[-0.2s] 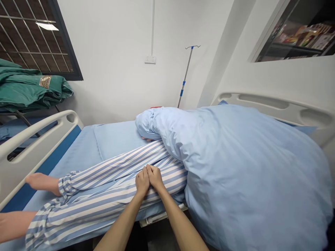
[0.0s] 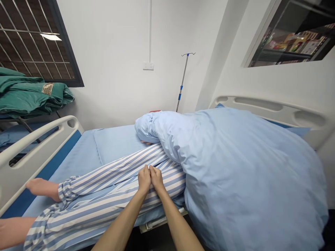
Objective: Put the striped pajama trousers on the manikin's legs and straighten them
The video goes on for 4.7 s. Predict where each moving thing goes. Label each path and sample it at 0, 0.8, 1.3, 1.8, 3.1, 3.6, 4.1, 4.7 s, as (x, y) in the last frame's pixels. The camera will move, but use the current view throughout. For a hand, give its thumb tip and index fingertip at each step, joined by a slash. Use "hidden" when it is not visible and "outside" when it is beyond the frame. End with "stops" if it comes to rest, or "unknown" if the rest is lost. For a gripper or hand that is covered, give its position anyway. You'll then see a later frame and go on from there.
left hand: (146, 164)/(150, 174) (149, 170)/(153, 172) (150, 170)/(153, 172) (156, 160)/(161, 170) (159, 168)/(159, 169) (163, 157)/(166, 165) (163, 164)/(167, 171) (164, 165)/(169, 172)
right hand: (150, 166)/(150, 175) (151, 165)/(152, 174) (152, 166)/(153, 174) (155, 162)/(153, 167) (161, 163)/(160, 171) unknown

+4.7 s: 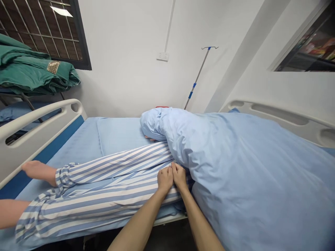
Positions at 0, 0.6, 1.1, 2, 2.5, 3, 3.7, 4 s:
blue and white striped pajama trousers: (116, 185) (118, 186) (116, 183) (122, 185) (129, 187) (133, 182) (120, 187) (117, 188)
left hand: (170, 167)/(173, 175) (174, 159)/(178, 168) (174, 167)/(176, 172) (179, 231)/(183, 218) unknown
right hand: (172, 164)/(172, 173) (178, 162)/(174, 168) (175, 161)/(177, 169) (175, 167)/(176, 175) (173, 168)/(173, 173) (172, 167)/(172, 173) (172, 168)/(172, 174) (147, 174)/(148, 182)

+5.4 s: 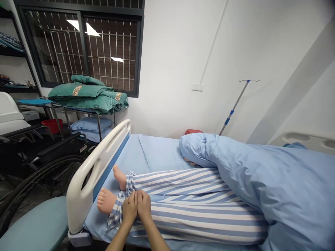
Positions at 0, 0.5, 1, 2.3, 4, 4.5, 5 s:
blue and white striped pajama trousers: (183, 204) (183, 201) (182, 193) (181, 200) (179, 198) (179, 198) (182, 202)
right hand: (139, 189)/(137, 198) (140, 187)/(140, 188) (134, 183)/(131, 174) (143, 227)/(139, 196) unknown

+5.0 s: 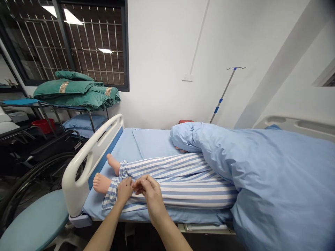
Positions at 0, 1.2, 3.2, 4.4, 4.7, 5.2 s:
left hand: (131, 181)/(132, 183) (129, 170)/(131, 176) (135, 177)/(137, 177) (138, 178)/(137, 179) (139, 168)/(140, 175) (142, 173)/(144, 177)
right hand: (142, 180)/(140, 190) (135, 175)/(132, 180) (139, 172)/(136, 178) (142, 172)/(139, 179) (144, 171)/(140, 178) (144, 171)/(142, 178)

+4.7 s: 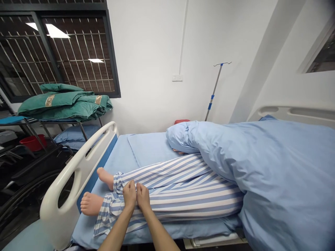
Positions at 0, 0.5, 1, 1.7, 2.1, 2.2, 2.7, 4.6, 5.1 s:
left hand: (133, 180)/(134, 189) (137, 185)/(140, 190) (137, 186)/(140, 191) (145, 181)/(147, 187) (144, 185)/(147, 191) (144, 185)/(146, 191) (147, 188)/(148, 190) unknown
right hand: (138, 183)/(135, 191) (139, 184)/(137, 191) (140, 183)/(139, 192) (149, 180)/(147, 188) (147, 181)/(146, 190) (147, 181)/(145, 190) (149, 181)/(148, 190) (157, 182)/(157, 191) (160, 180)/(159, 188)

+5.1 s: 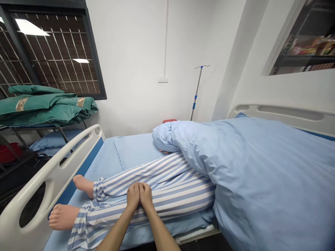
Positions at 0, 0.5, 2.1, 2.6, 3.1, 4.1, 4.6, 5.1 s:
right hand: (141, 182)/(140, 190) (144, 181)/(143, 189) (154, 178)/(155, 185) (154, 179)/(153, 186) (157, 182)/(156, 189) (160, 179)/(160, 187) (163, 177)/(162, 186) (166, 176)/(164, 184)

